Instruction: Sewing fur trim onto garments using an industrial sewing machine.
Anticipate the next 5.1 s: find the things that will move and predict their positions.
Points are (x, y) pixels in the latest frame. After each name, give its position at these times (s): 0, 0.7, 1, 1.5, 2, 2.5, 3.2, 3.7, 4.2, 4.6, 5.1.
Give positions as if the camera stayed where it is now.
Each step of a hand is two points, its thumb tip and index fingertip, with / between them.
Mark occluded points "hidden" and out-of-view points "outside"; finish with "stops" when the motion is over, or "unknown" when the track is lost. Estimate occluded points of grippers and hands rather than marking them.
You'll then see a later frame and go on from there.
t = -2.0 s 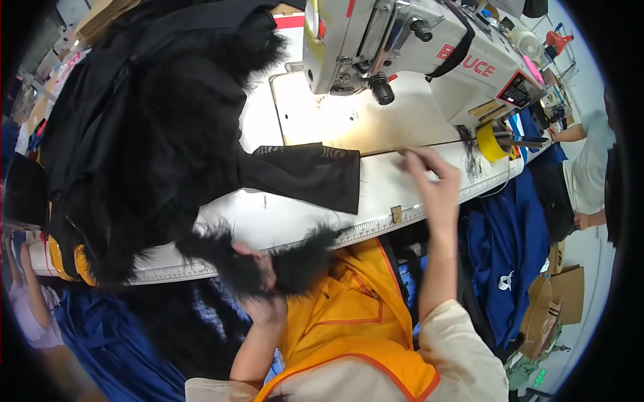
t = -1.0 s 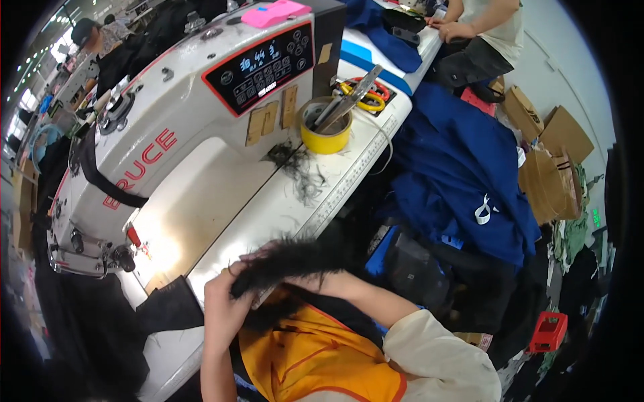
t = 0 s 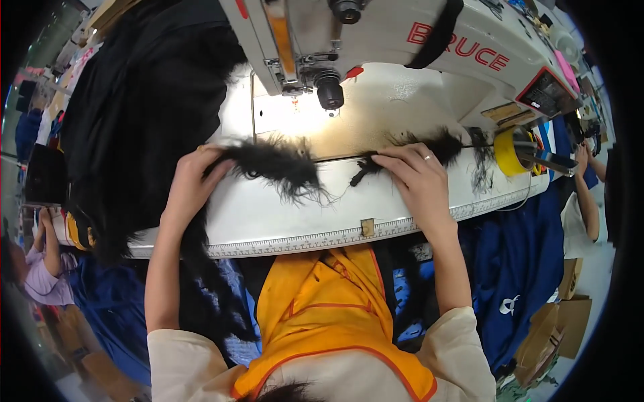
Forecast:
long black fur trim strip: (216, 171) (237, 146) (244, 195) (257, 257) (293, 231) (274, 234) (285, 269) (345, 287) (265, 294) (276, 281) (278, 270)
black fur-trimmed garment: (141, 121) (141, 121) (141, 121) (142, 122) (155, 143) stops
left hand: (230, 163)/(226, 153) (224, 156)/(232, 140) (149, 204)/(153, 185) (223, 138)/(230, 105) (256, 241)/(268, 232) (198, 249)/(207, 234) (288, 263)/(295, 259) (344, 262)/(351, 260) (219, 298)/(226, 293) (262, 275)/(267, 257) (271, 264)/(277, 246)
right hand: (392, 172)/(381, 156) (371, 145)/(356, 130) (365, 182)/(351, 166) (330, 239)/(310, 226) (355, 236)/(340, 225) (348, 240)/(337, 232) (388, 331)/(397, 332) (360, 305)/(362, 285) (326, 271)/(317, 260) (290, 285)/(275, 272) (289, 267)/(282, 257)

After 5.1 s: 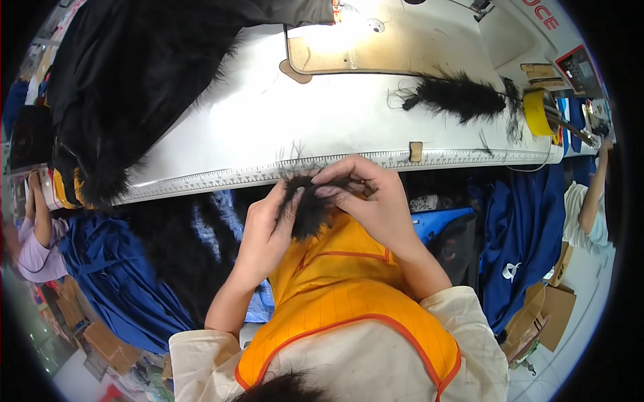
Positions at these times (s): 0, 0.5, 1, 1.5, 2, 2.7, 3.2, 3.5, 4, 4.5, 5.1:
long black fur trim strip: (308, 203) (318, 208) (316, 210) (318, 214) (314, 163) (293, 182) (284, 179) (297, 174) (295, 172) (290, 170) (285, 184)
left hand: (298, 196)/(305, 174) (307, 206)/(314, 182) (309, 206)/(315, 192) (307, 203)/(312, 192) (214, 194)/(220, 168) (207, 209)/(199, 187) (195, 206)/(185, 188) (188, 205)/(184, 185) (163, 195)/(163, 181) (156, 196)/(155, 180) (189, 209)/(186, 196)
right hand: (322, 198)/(315, 185) (333, 198)/(324, 182) (334, 202)/(326, 183) (335, 205)/(331, 189) (393, 167)/(395, 156) (421, 166)/(423, 165) (424, 166)/(426, 165) (419, 168)/(419, 167) (392, 173)/(400, 166) (398, 178)/(399, 176) (426, 170)/(425, 177)

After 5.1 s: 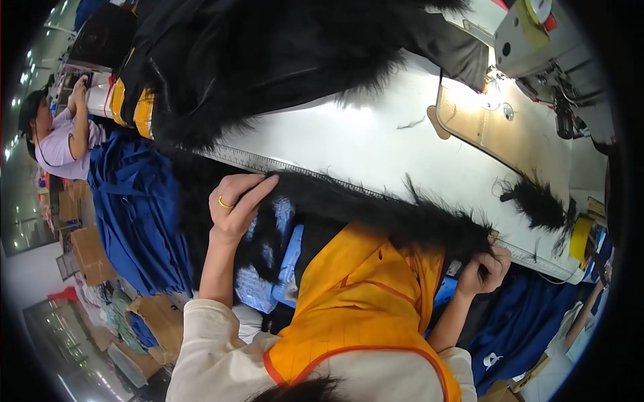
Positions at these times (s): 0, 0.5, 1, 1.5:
long black fur trim strip: (372, 211) (389, 210) (477, 130) (512, 123)
left hand: (265, 190)/(272, 179) (270, 182)/(283, 166) (399, 112)/(422, 93) (424, 107)/(445, 96)
right hand: (481, 249)/(479, 255) (482, 258)/(480, 261) (534, 180)/(540, 156) (435, 119)/(433, 108)

